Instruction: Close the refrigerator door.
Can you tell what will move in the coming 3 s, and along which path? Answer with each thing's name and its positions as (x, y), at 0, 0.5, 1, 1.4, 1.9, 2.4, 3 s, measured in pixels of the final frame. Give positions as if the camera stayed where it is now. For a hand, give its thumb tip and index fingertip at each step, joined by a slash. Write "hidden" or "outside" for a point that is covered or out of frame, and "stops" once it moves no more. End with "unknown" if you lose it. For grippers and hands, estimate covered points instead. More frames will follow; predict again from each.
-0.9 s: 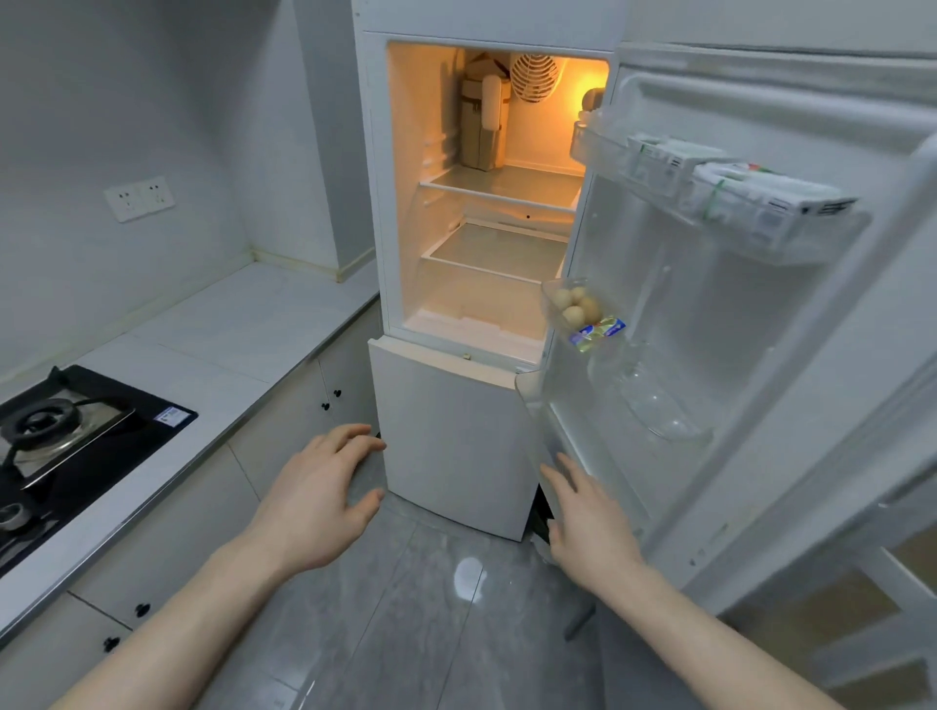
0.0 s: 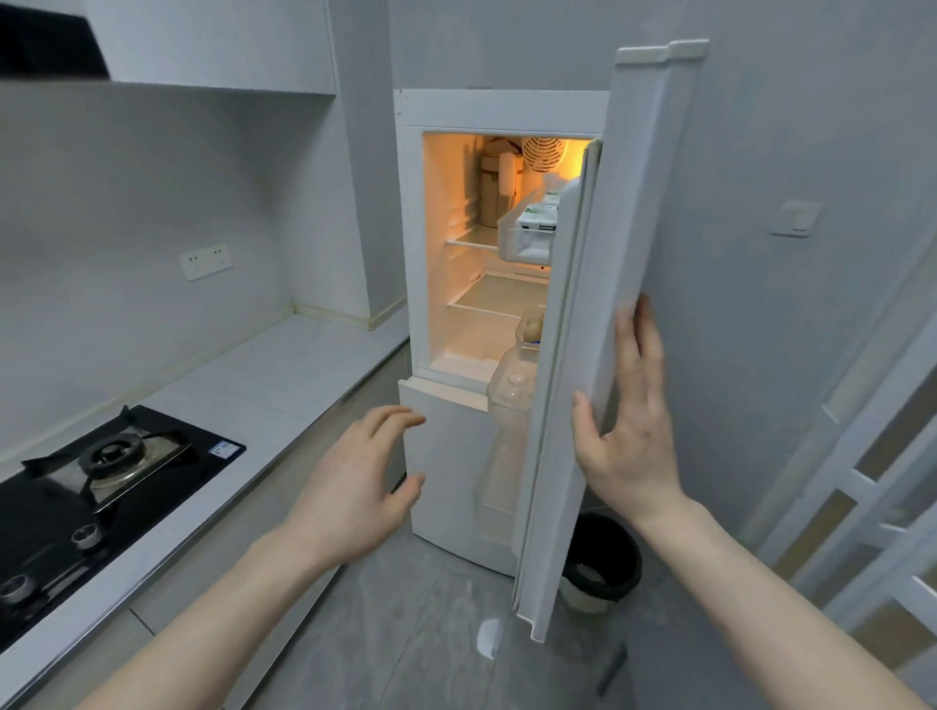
white refrigerator door: (593, 337) (545, 285) (502, 256) (476, 242) (475, 231) (491, 228) (493, 221)
left hand: (420, 472)/(423, 416) (486, 472)/(463, 420) (388, 410)/(388, 384) (351, 360)/(354, 336) (352, 311)/(360, 293) (373, 284)/(377, 274) (392, 274)/(384, 257)
right hand: (583, 393)/(626, 312) (512, 330)/(517, 271) (474, 292)/(483, 231) (450, 276)/(451, 229) (446, 262)/(447, 219) (455, 257)/(451, 219) (459, 258)/(456, 220)

